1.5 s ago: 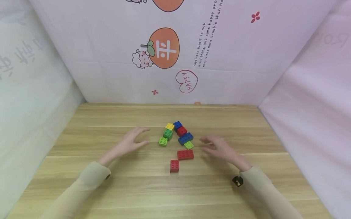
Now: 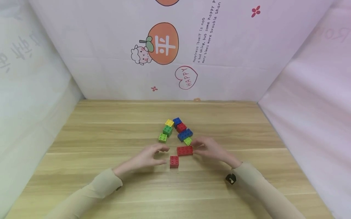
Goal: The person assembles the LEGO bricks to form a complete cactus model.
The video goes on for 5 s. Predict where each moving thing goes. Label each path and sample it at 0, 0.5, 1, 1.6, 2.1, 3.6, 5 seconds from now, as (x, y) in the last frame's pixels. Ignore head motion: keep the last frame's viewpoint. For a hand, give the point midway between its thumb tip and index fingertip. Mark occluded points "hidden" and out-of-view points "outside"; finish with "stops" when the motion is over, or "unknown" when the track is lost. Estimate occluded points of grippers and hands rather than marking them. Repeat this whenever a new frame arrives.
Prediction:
left hand: (172, 155) (176, 160) stops
right hand: (195, 149) (193, 150) (192, 151) (190, 152) (190, 152) (191, 151) (186, 156)

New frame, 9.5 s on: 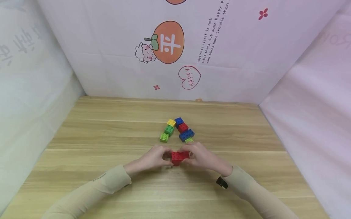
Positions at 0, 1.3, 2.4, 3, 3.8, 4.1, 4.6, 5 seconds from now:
left hand: (178, 161) (177, 161) (170, 146) (166, 137) (167, 137) stops

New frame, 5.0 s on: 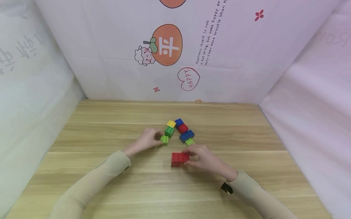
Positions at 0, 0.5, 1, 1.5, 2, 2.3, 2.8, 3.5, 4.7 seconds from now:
lime green square brick: (165, 140) (165, 139) (167, 141) (172, 145) (174, 148) (175, 151) (176, 153) stops
left hand: (168, 141) (167, 140) (170, 142) (173, 146) (176, 150) (178, 152) (178, 154) (179, 155) (180, 156)

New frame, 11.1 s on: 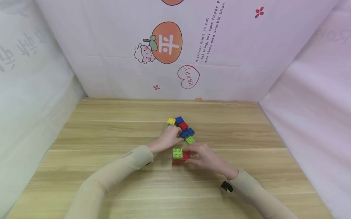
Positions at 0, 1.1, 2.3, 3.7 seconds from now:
long blue brick: (187, 133) (186, 134) (177, 139) (170, 139)
left hand: (186, 139) (184, 138) (178, 142) (171, 140)

